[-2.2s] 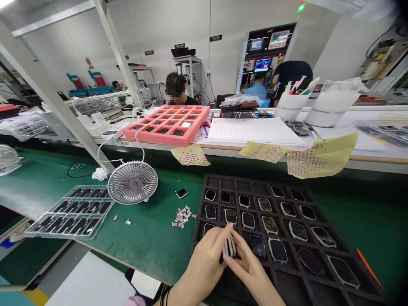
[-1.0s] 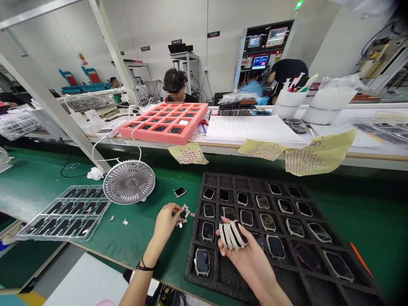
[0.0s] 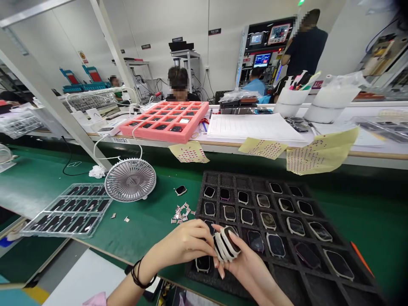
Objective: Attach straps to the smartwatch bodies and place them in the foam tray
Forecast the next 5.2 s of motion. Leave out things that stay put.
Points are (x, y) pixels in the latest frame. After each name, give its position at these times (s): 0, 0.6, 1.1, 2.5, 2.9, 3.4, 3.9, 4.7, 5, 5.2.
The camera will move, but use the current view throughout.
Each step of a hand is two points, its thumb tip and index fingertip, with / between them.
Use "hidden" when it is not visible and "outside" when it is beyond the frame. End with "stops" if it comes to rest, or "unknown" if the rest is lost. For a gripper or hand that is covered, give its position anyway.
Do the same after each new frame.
stack of smartwatch bodies: (226, 244) (221, 256) (230, 239) (221, 261) (222, 247) (229, 233) (239, 235) (240, 235) (231, 236) (229, 233)
left hand: (213, 255)/(221, 261) (209, 249)/(203, 238) (191, 213)/(194, 217) (218, 271)/(207, 253) (193, 209)/(189, 210) (204, 214)/(202, 216) (228, 227)/(228, 233) (230, 257)/(236, 232) (197, 214)/(200, 204) (185, 204)/(182, 204)
right hand: (227, 230)/(212, 226) (222, 242)/(208, 232) (233, 225)/(217, 221) (219, 248)/(206, 247) (223, 234)/(210, 224) (236, 224)/(225, 210) (241, 233)/(241, 213) (242, 232)/(242, 214) (232, 231)/(230, 214) (232, 227)/(228, 212)

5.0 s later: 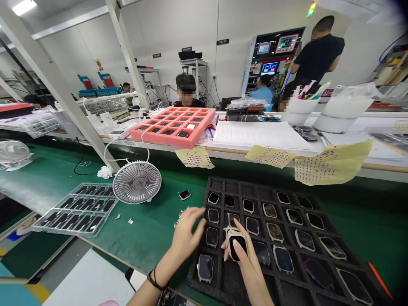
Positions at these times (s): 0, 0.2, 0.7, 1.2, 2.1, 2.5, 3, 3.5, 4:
stack of smartwatch bodies: (236, 244) (234, 241) (237, 239) (245, 239) (245, 237) (249, 239) (259, 236) (256, 240) (261, 229)
left hand: (201, 219)/(204, 209) (189, 208)/(186, 208) (213, 215)/(209, 220) (239, 242)/(230, 246) (238, 229)/(239, 229) (244, 234)/(245, 233) (245, 247)/(245, 228) (243, 252)/(251, 231) (253, 247)/(262, 212)
right hand: (237, 239)/(235, 221) (238, 235)/(233, 219) (243, 233)/(235, 217) (244, 241)/(247, 221) (249, 234)/(244, 218) (252, 238)/(249, 221) (263, 237)/(264, 219) (258, 237)/(255, 219) (259, 222)/(264, 202)

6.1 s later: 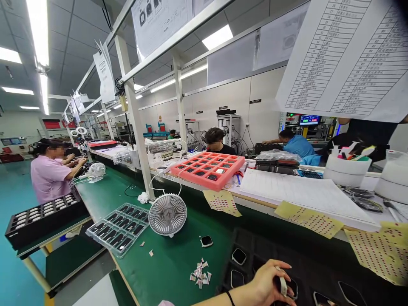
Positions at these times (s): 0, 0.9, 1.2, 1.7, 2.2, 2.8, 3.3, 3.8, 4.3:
stack of smartwatch bodies: hidden outside (332, 296) (281, 256) (294, 256) hidden hidden hidden hidden
stack of smartwatch bodies: hidden hidden hidden hidden hidden hidden hidden (361, 282) outside
smartwatch body: (282, 286) (287, 285) (256, 237) (247, 233) stops
left hand: (283, 278)/(288, 267) (296, 285)/(294, 272) (261, 241)/(264, 230) (250, 236)/(255, 229) (299, 270)/(304, 247) (272, 253)/(276, 238) (327, 272)/(335, 273) (375, 294)/(366, 279) outside

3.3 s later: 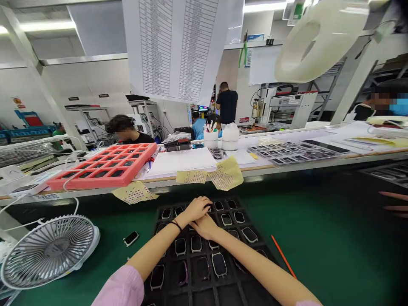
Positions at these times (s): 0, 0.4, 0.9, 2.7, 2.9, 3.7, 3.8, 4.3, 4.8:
stack of smartwatch bodies: hidden (221, 202) (237, 200) (229, 217) (225, 216) (177, 279) (176, 277) (170, 271) (172, 273)
left hand: (208, 207)/(212, 205) (225, 204)/(223, 199) (240, 205)/(238, 200) (228, 224)/(232, 214) (227, 226)/(228, 211) (136, 263)/(142, 260) (129, 264)/(135, 260) (139, 250)/(144, 250) (158, 259)/(164, 261)
right hand: (189, 222)/(189, 215) (206, 279)/(196, 255) (211, 295)/(199, 265) unknown

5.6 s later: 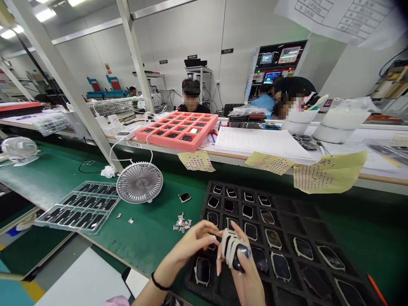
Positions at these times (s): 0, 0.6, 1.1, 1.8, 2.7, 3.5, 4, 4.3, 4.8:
stack of smartwatch bodies: (235, 251) (244, 247) (246, 250) (246, 257) (243, 247) (246, 249) (250, 248) (241, 251) (239, 244)
left hand: (217, 238)/(216, 233) (184, 220)/(190, 221) (231, 233)/(233, 235) (234, 240)/(241, 235) (189, 228)/(189, 229) (234, 237)/(232, 244) (237, 253)/(242, 237) (230, 267)/(234, 240) (183, 226)/(183, 228)
right hand: (241, 246)/(235, 222) (251, 238)/(245, 219) (248, 248)/(249, 227) (245, 262)/(247, 232) (246, 241)/(245, 221) (248, 246)/(246, 224) (250, 247)/(252, 227) (241, 247)/(245, 226) (243, 239)/(239, 220)

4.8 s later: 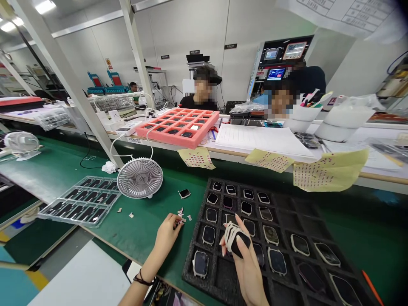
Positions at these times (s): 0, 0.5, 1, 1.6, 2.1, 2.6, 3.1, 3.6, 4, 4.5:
stack of smartwatch bodies: (236, 239) (228, 254) (233, 266) (274, 247) (274, 216) (285, 228) (290, 221) (288, 223) stops
left hand: (182, 221)/(182, 223) (228, 250)/(233, 255) (236, 263)/(233, 255) (274, 258)/(276, 230) (268, 224)/(279, 206) (286, 241)/(289, 215) (255, 193)/(255, 193) (219, 181)/(226, 176) (211, 186)/(221, 184) (221, 184)/(229, 182)
right hand: (240, 234)/(237, 216) (230, 237)/(221, 247) (233, 244)/(220, 266) (269, 237)/(255, 233) (271, 216)/(269, 198) (287, 229)/(276, 218) (286, 217)/(278, 209) (284, 220)/(275, 211) (285, 221)/(276, 212) (287, 222)/(277, 212)

